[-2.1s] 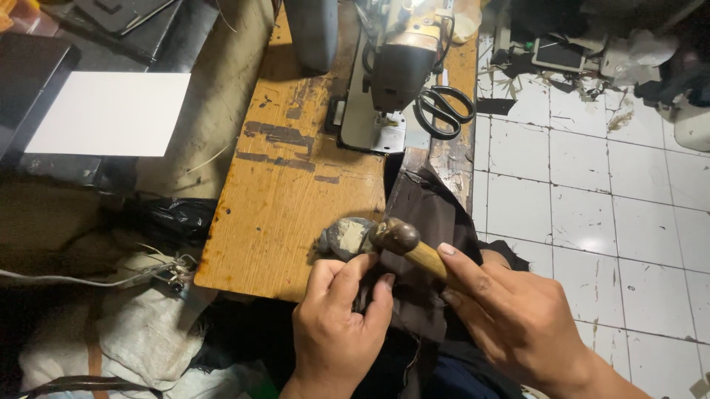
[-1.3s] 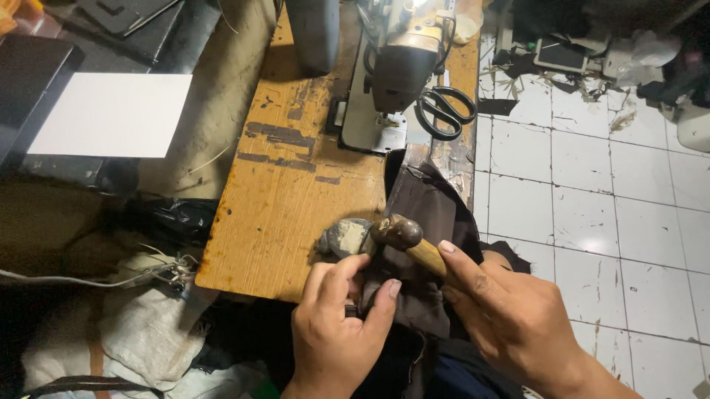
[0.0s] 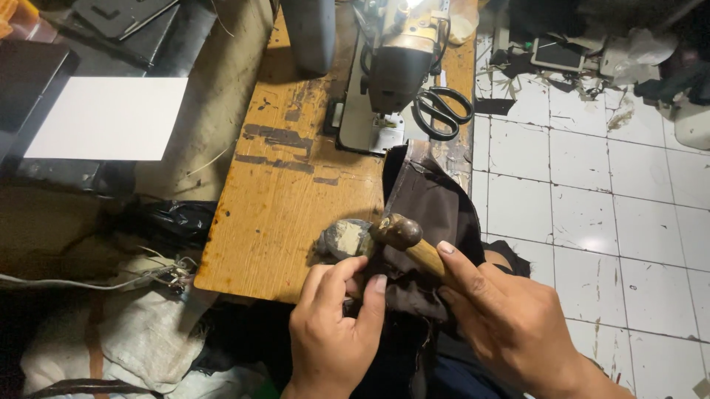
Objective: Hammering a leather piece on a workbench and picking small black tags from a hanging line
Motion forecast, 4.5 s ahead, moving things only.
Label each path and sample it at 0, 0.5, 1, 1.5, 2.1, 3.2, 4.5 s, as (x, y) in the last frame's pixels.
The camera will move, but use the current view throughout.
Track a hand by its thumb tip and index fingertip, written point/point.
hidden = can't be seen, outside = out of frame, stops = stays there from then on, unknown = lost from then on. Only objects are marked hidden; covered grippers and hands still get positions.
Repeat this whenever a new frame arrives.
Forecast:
left hand: (376, 279)/(364, 259) (379, 277)/(372, 263) (382, 275)/(369, 261) (385, 268)/(377, 257) (372, 295)/(353, 277) (374, 285)/(368, 258) (374, 285)/(370, 261)

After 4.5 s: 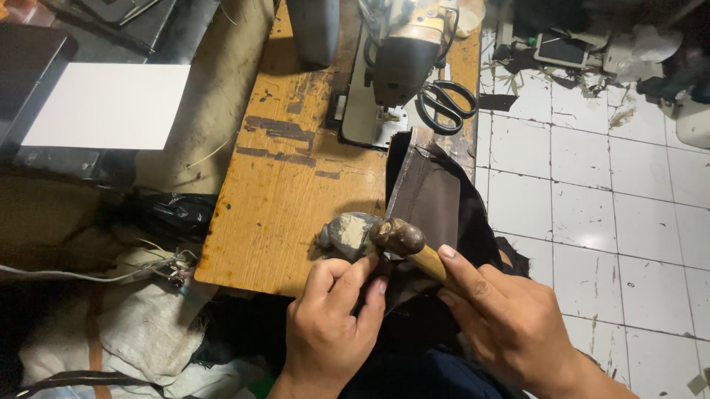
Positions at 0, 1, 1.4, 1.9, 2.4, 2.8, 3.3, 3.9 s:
wooden-handled hammer: (424, 256) (424, 267) (422, 266) (426, 272) (428, 264) (425, 261) (426, 274) (422, 268)
left hand: (378, 279)/(374, 255) (381, 278)/(371, 254) (373, 283)/(370, 268) (377, 280)/(372, 267) (385, 273)/(374, 266) (385, 273)/(345, 272) (385, 273)/(343, 271) (391, 277)/(350, 280)
right hand: (448, 292)/(448, 252) (450, 296)/(451, 263) (452, 297)/(447, 265) (445, 297)/(445, 267) (447, 293)/(449, 261) (449, 295)/(451, 261) (446, 305)/(447, 269) (452, 306)/(447, 267)

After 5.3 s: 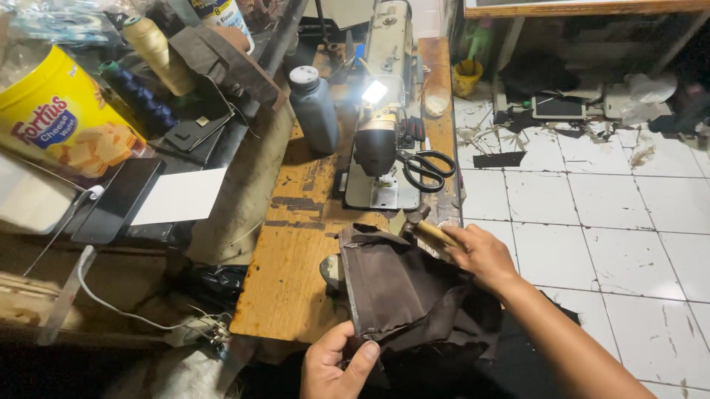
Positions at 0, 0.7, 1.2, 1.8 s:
dark brown leather piece with zipper: (408, 294) (458, 305) (533, 353) outside
left hand: (374, 345)/(376, 325) (513, 384)/(529, 351) outside outside
right hand: (451, 250)/(444, 228) (490, 317)/(476, 266) (623, 370)/(629, 318) outside

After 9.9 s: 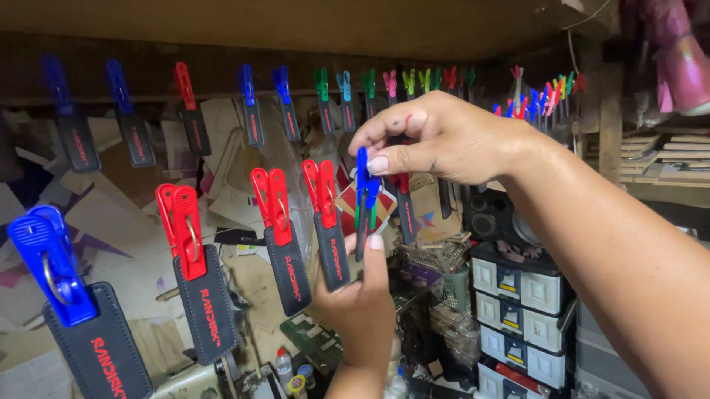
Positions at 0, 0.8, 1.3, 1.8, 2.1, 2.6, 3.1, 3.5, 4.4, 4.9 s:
small black tags with red lettering: (363, 231) (420, 310) (504, 383) outside outside outside outside outside outside outside
blue clothespin: (366, 177) (386, 201) stops
left hand: (367, 237)/(361, 236) (407, 330)/(402, 318) (502, 390)/(495, 378) outside outside outside outside outside outside outside
right hand: (374, 166)/(356, 154) (457, 321)/(451, 285) (502, 398)/(505, 390) outside outside outside outside outside outside outside

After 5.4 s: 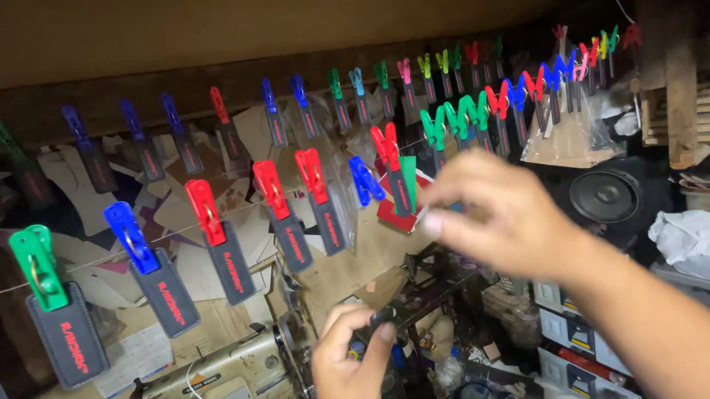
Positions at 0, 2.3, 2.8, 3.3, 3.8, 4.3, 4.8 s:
small black tags with red lettering: (380, 318) outside hidden hidden hidden hidden hidden
left hand: (389, 322)/(385, 319) outside unknown
right hand: (424, 222)/(420, 205) outside outside unknown

